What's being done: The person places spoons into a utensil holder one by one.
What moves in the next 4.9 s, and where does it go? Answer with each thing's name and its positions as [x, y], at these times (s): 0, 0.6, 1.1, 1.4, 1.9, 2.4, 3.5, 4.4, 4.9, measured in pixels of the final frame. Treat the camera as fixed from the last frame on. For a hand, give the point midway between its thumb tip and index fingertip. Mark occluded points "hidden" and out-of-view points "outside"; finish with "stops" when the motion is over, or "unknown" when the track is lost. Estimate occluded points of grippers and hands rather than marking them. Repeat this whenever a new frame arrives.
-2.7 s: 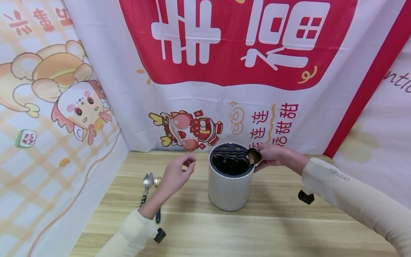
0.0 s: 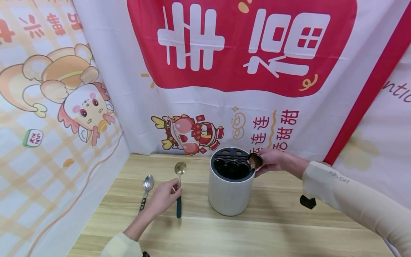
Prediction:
gold spoon with dark teal handle: [179, 189] [192, 178] [202, 163] [209, 156] [219, 153] [224, 158] [219, 162] stops
left hand: [178, 191] [192, 179] [203, 164] [209, 158] [219, 153] [223, 155] [225, 157] [178, 164] [153, 182]

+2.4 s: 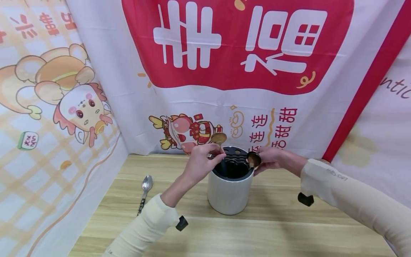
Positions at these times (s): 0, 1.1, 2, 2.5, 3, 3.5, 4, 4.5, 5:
silver spoon with black patterned handle: [143, 201] [143, 201] [143, 201] [143, 201] [139, 203] [141, 204] [145, 205] [154, 198] [160, 196]
left hand: [222, 154] [224, 157] [177, 164] [152, 182] [140, 201] [139, 209] [143, 206] [152, 198] [160, 194]

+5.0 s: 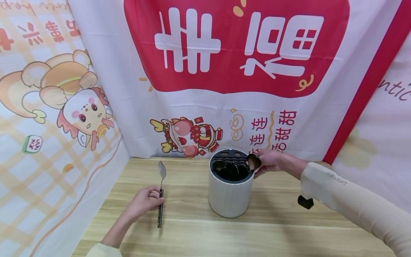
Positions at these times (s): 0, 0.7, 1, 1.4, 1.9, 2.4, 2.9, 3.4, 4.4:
silver spoon with black patterned handle: [161, 194] [171, 186] [176, 180] [185, 172] [198, 158] [209, 150] [219, 151] [226, 156] [228, 160]
left hand: [161, 197] [171, 190] [177, 183] [186, 174] [198, 160] [209, 153] [218, 152] [224, 158] [226, 156]

